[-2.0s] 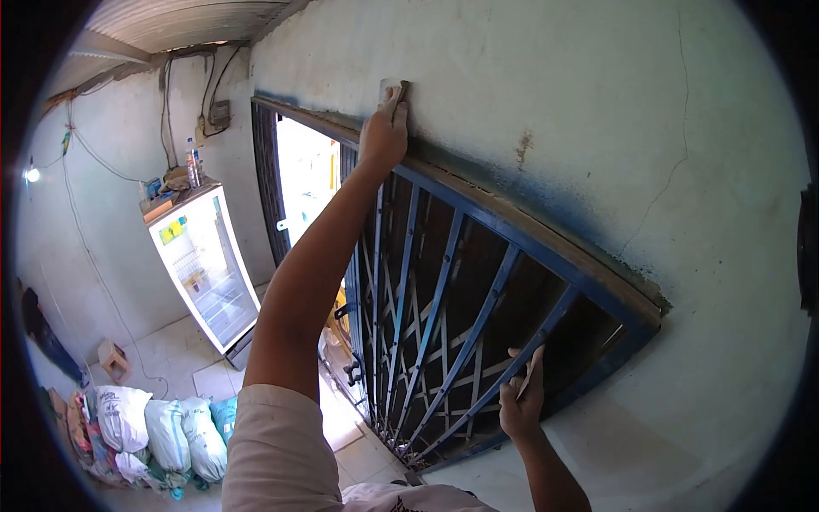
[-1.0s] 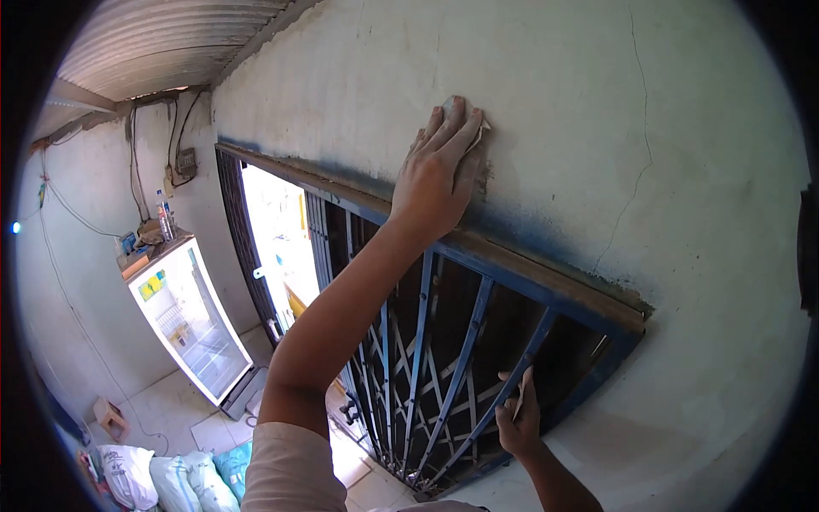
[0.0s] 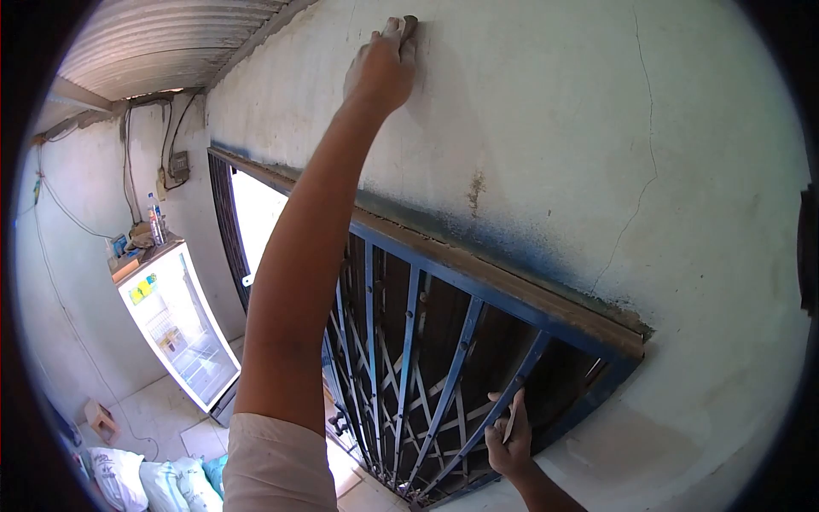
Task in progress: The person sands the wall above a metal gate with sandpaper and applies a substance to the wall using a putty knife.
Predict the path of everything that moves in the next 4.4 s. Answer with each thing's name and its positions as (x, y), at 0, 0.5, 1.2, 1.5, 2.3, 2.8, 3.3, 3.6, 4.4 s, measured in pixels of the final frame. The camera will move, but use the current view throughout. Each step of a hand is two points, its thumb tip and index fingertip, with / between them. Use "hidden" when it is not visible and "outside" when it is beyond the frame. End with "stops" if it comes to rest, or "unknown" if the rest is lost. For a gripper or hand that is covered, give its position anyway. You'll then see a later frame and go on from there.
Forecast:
folded brown sandpaper: (406, 28) (408, 33) (405, 32) (423, 72) (417, 14) (423, 24) (425, 41) (414, 48) (415, 61)
left hand: (407, 41)/(393, 21) (412, 46)/(401, 25) (406, 48)/(400, 25) (428, 85)/(423, 57) (417, 24)/(411, 10) (425, 34)/(419, 18) (425, 51)/(413, 31) (420, 61)/(409, 39) (425, 75)/(412, 50)

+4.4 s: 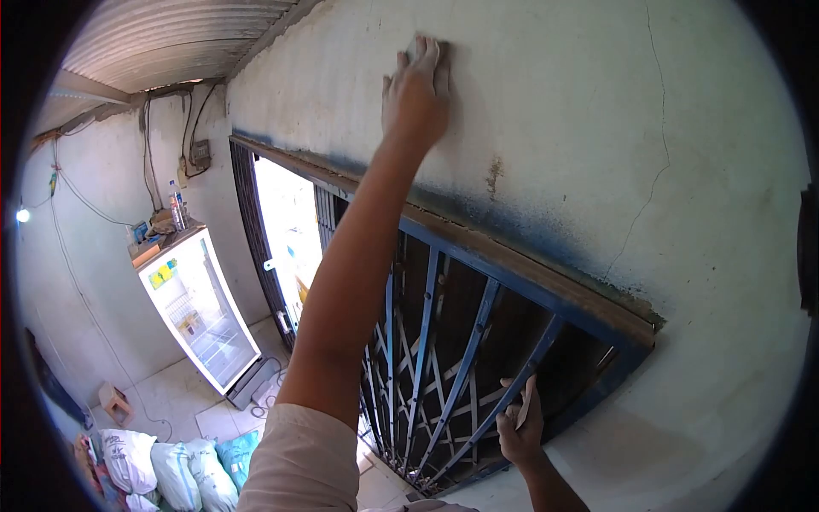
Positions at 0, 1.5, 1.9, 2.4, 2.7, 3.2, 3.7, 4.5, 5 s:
folded brown sandpaper: (434, 50) (434, 45) (410, 12) (421, 40) (410, 25) (411, 17) (420, 52) (409, 15) (410, 70)
left hand: (444, 64)/(431, 39) (441, 63)/(433, 38) (414, 17)/(406, 7) (423, 54)/(419, 36) (415, 37)/(410, 20) (418, 27)/(409, 11) (422, 67)/(416, 42) (419, 24)/(409, 6) (420, 92)/(408, 63)

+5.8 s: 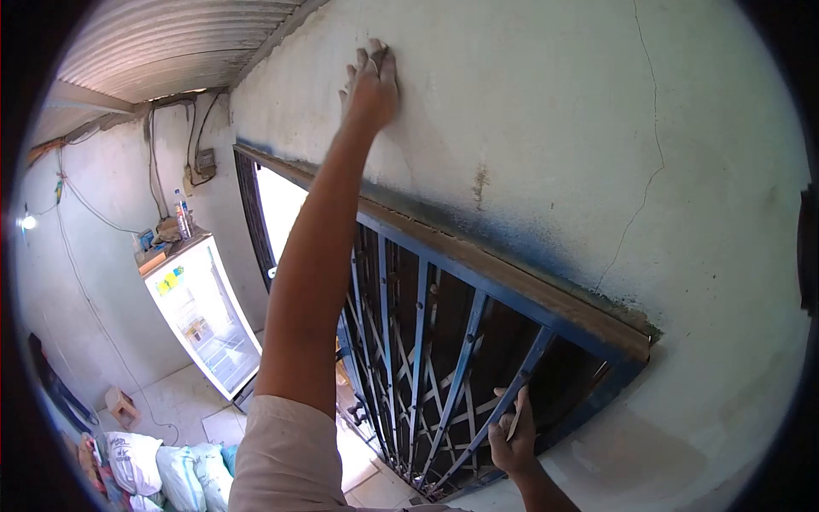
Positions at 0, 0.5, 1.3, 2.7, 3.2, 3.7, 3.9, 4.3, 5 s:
folded brown sandpaper: (379, 58) (383, 132) (424, 353) (412, 331) (412, 328) stops
folded brown sandpaper: (514, 424) (514, 423) (521, 425) (371, 41) (363, 39) (359, 39) (364, 40) (357, 43) (354, 47)
left hand: (391, 58)/(375, 42) (386, 140)/(381, 127) (411, 336)/(428, 336) (401, 319)/(412, 318) stops
right hand: (496, 426)/(517, 386) (497, 428)/(524, 383) (492, 444)/(551, 379) (376, 30)/(387, 26) (370, 27)/(379, 24) (369, 26)/(376, 24) (370, 26)/(378, 23) (360, 32)/(370, 28) (356, 42)/(370, 36)

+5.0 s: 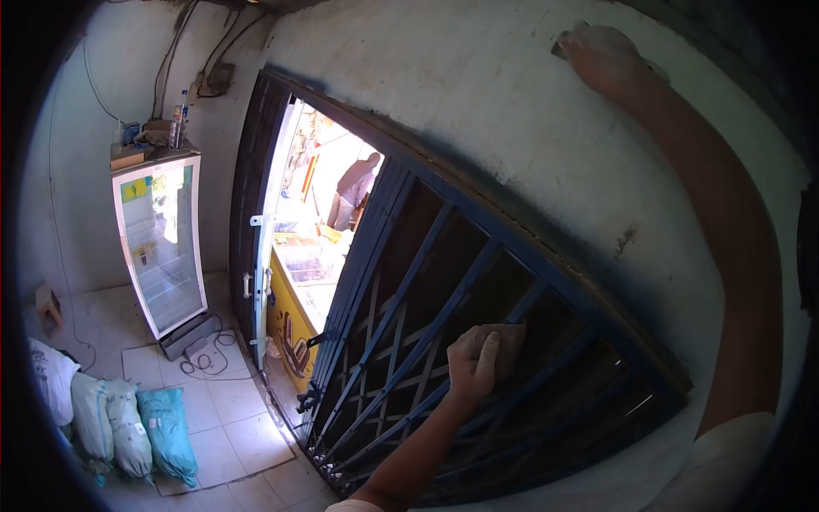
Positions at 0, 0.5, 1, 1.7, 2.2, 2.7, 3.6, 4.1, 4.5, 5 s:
folded brown sandpaper: (504, 347) (505, 350) (509, 354) (512, 368) (588, 186) (584, 89) (563, 72) (577, 53) (561, 20) (574, 84)
folded brown sandpaper: (561, 47) (566, 56) (691, 381) (593, 436) (583, 432) (580, 431) (575, 434) (575, 437) (577, 436) (568, 444)
left hand: (494, 335)/(500, 332) (496, 336)/(502, 335) (499, 343)/(505, 338) (505, 353)/(509, 346) (586, 164)/(572, 157) (597, 101)/(585, 81) (576, 80)/(556, 63) (589, 60)/(574, 47) (573, 25)/(551, 21) (588, 96)/(557, 86)
right hand: (572, 48)/(577, 49) (592, 76)/(582, 51) (673, 416)/(686, 386) (575, 438)/(600, 411) (568, 432)/(591, 407) (564, 431)/(591, 407) (555, 435)/(589, 409) (555, 438)/(589, 411) (556, 436)/(593, 408) (552, 451)/(588, 419)

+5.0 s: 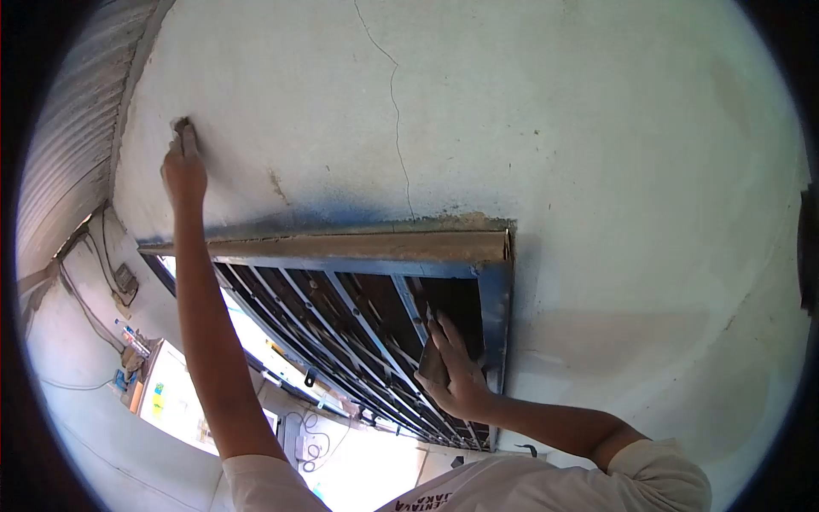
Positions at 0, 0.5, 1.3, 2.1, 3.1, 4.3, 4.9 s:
folded brown sandpaper: (183, 129) (211, 212) (470, 399) (464, 393) (219, 332) (157, 63) (194, 57)
folded brown sandpaper: (433, 362) (456, 390) (566, 376) (546, 382) (446, 346) (440, 353) (431, 355)
left hand: (189, 128)/(186, 137) (193, 197)/(206, 194) (452, 395)/(448, 368) (447, 387)/(460, 385) (212, 328)/(206, 316) (163, 55)/(156, 59) (209, 61)/(191, 51)
right hand: (421, 376)/(435, 327) (452, 403)/(452, 358) (553, 391)/(546, 362) (535, 400)/(529, 369) (425, 355)/(429, 333) (421, 356)/(428, 349) (419, 358)/(421, 334)

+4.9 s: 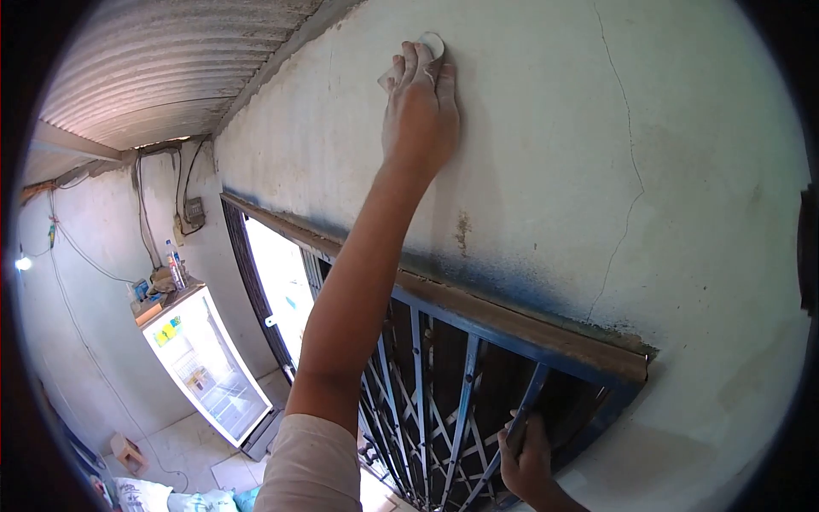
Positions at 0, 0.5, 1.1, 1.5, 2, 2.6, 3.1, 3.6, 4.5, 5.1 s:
folded brown sandpaper: (425, 54) (413, 24) (401, 91) (414, 202) (416, 195) (388, 109) (395, 213) (343, 148) outside (651, 509)
folded brown sandpaper: (517, 438) (517, 439) (517, 441) (521, 441) (520, 440) (520, 439) (523, 443) (523, 442) (637, 494) (665, 489)
left hand: (446, 69)/(419, 45) (413, 13)/(391, 14) (413, 109)/(397, 85) (423, 230)/(412, 195) (423, 216)/(415, 187) (391, 124)/(383, 109) (400, 239)/(391, 200) (347, 157)/(344, 151) (586, 508)/outside (653, 511)/outside
right hand: (504, 437)/(516, 416) (504, 436)/(515, 415) (506, 436)/(516, 416) (506, 437)/(513, 417) (504, 439)/(512, 417) (504, 437)/(513, 414) (505, 441)/(514, 414) (506, 441)/(516, 417) (627, 494)/(618, 478) (674, 493)/(649, 483)

